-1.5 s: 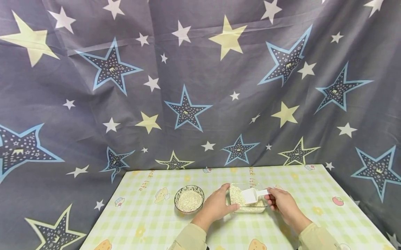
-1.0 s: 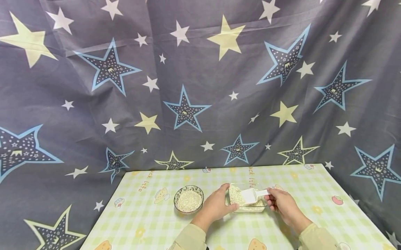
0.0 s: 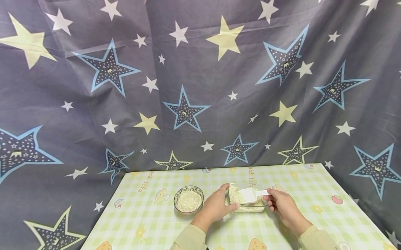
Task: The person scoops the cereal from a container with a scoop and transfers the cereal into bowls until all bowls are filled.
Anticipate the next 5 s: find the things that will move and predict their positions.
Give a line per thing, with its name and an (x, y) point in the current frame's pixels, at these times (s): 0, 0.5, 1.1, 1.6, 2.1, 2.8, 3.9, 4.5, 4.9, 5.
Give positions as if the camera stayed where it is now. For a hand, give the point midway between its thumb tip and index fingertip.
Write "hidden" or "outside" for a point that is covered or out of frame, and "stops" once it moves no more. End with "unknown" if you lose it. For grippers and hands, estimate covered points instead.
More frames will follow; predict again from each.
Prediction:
white plastic scoop: (251, 194) (256, 192) (257, 190) (252, 186) (240, 185) (223, 185) (207, 186) (202, 188) (200, 191) (199, 192)
left hand: (228, 193) (228, 192) (217, 190) (198, 191) (187, 193) (183, 197) unknown
right hand: (261, 189) (267, 190) (269, 188) (264, 185) (253, 182) (236, 182) (218, 183) (213, 186) (210, 186) (209, 186)

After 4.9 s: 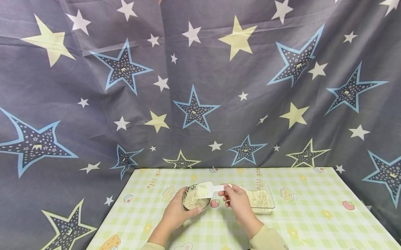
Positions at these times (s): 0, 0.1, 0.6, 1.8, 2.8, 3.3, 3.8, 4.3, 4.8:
white plastic scoop: (207, 190) (207, 190) (208, 191) (204, 196) (219, 187) (255, 187) (271, 186) (267, 187) (258, 186)
right hand: (218, 185) (217, 185) (215, 185) (205, 202) (224, 190) (264, 182) (280, 181) (274, 181) (260, 181)

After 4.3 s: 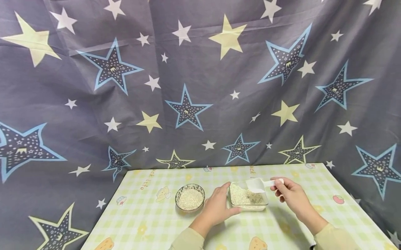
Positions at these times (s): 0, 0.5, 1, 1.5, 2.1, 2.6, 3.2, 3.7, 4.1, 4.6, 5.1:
white plastic scoop: (259, 185) (251, 184) (250, 190) (251, 193) (250, 194) (250, 192) (254, 190) (257, 187) (257, 183) (249, 179) (235, 178)
left hand: (230, 193) (231, 190) (230, 189) (230, 190) (230, 189) (230, 190) (230, 190) (230, 190) (223, 184) (200, 184) (188, 192)
right hand: (266, 178) (253, 179) (252, 182) (258, 187) (258, 187) (259, 187) (266, 188) (268, 186) (269, 183) (261, 178) (248, 176)

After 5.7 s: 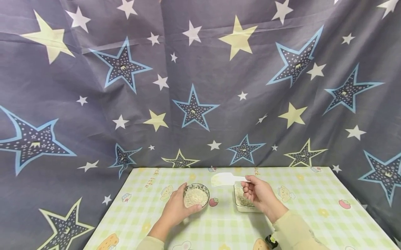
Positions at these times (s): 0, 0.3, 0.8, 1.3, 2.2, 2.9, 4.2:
white plastic scoop: (226, 179) (220, 180) (211, 185) (205, 187) (203, 189) (200, 191) hidden
right hand: (239, 177) (233, 177) (222, 180) (214, 182) (210, 181) (204, 194) unknown

